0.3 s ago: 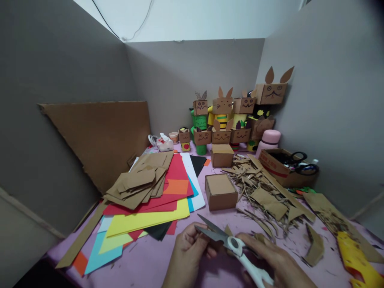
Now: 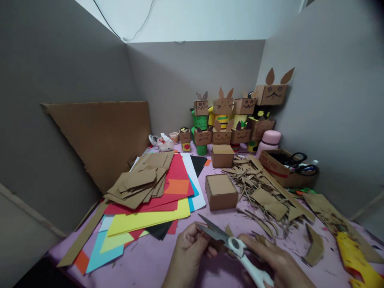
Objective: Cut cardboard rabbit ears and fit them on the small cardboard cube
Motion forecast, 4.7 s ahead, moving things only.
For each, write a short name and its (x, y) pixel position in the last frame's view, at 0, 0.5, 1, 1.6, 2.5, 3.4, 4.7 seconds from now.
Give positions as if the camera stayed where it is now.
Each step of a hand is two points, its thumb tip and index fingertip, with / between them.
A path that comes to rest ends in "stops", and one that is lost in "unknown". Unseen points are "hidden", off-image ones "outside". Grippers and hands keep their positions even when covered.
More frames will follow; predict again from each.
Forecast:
white-handled scissors: (236, 247) (237, 248) (236, 248) (235, 247) (241, 228) (251, 221) (252, 220)
cardboard rabbit ear: (217, 244) (218, 246) (219, 246) (219, 248) (233, 252) (211, 229) (210, 227)
left hand: (214, 228)/(215, 239) (216, 231)/(216, 242) (214, 230)/(215, 241) (217, 231)/(217, 243) (225, 239)/(228, 256) (210, 227)/(214, 225) (216, 241)/(222, 229)
right hand: (251, 273)/(235, 240) (250, 272)/(234, 239) (251, 272)/(233, 241) (256, 275)/(234, 240) (238, 273)/(230, 236) (242, 250)/(241, 225) (247, 245)/(246, 221)

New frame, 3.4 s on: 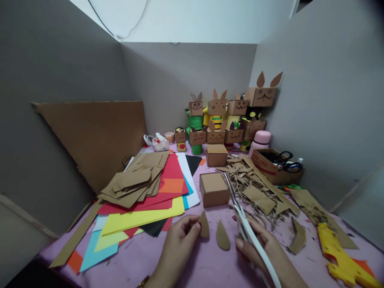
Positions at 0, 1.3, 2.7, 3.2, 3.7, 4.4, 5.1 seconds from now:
white-handled scissors: (241, 216) (242, 215) (243, 214) (243, 215) (251, 205) (247, 203) (244, 206)
cardboard rabbit ear: (204, 225) (203, 223) (201, 226) (202, 227) (218, 183) (221, 182) (221, 181)
left hand: (203, 223)/(207, 221) (208, 236)/(214, 225) (204, 238)/(201, 224) (200, 228)/(202, 234) (214, 185)/(216, 181) (217, 183)/(221, 176) (217, 185)/(221, 177)
right hand: (232, 242)/(232, 221) (236, 237)/(237, 216) (238, 228)/(239, 212) (237, 229)/(238, 213) (246, 219)/(242, 205) (242, 220)/(242, 205) (240, 222)/(239, 206)

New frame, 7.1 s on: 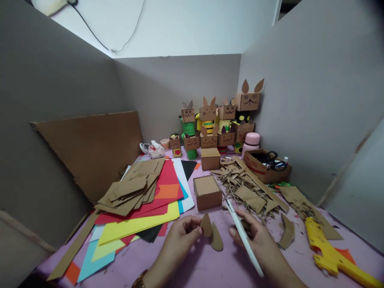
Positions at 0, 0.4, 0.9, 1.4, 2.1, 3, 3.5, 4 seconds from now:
cardboard rabbit ear: (217, 238) (217, 238) (217, 238) (217, 238) (216, 237) (226, 247) (232, 253) (226, 240)
left hand: (206, 230)/(209, 228) (206, 227)/(207, 223) (206, 228)/(208, 225) (195, 228)/(201, 230) (216, 244)/(212, 235) (227, 264)/(227, 248) (229, 250)/(231, 259) (223, 239)/(220, 239)
right hand: (228, 229)/(230, 210) (228, 232)/(228, 212) (228, 234)/(227, 213) (228, 236)/(227, 214) (227, 237)/(227, 215) (228, 237)/(225, 215) (228, 230)/(228, 212) (228, 232)/(227, 216)

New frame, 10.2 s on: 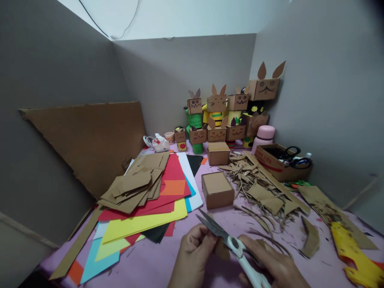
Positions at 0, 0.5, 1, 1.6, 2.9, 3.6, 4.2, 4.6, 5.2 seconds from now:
white-handled scissors: (235, 246) (243, 226) (242, 222) (246, 223) (228, 254) stops
cardboard rabbit ear: hidden (210, 223) (210, 223) hidden (208, 221) (210, 185) stops
cardboard rabbit ear: (222, 249) (224, 248) (235, 247) (215, 230) (226, 182) stops
left hand: (217, 232)/(219, 239) (223, 235)/(223, 245) (242, 257)/(235, 263) (214, 227)/(213, 239) (210, 227)/(208, 223) (212, 188)/(214, 189) (210, 187)/(214, 181) (211, 188)/(214, 184) (210, 190)/(214, 190)
right hand: (245, 276)/(234, 241) (240, 257)/(233, 229) (236, 263)/(234, 232) (244, 248)/(241, 220) (230, 180)/(228, 181) (231, 184)/(228, 184) (229, 184)/(229, 186) stops

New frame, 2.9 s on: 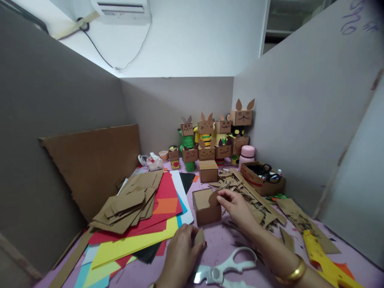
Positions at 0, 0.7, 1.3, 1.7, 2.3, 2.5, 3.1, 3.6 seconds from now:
cardboard rabbit ear: (200, 238) (201, 202) (200, 202) (200, 202) (202, 203) stops
left hand: (201, 243)/(200, 240) (202, 204)/(204, 205) (200, 203)/(204, 198) (201, 204)/(204, 201) (200, 206)/(204, 206) (200, 205)/(204, 205) (201, 205)/(206, 207) (201, 205)/(206, 209)
right hand: (217, 196)/(216, 197) (218, 199)/(216, 200) (217, 200)/(217, 201) (217, 200)/(216, 201) (219, 202)/(217, 203) (219, 202)/(216, 203) stops

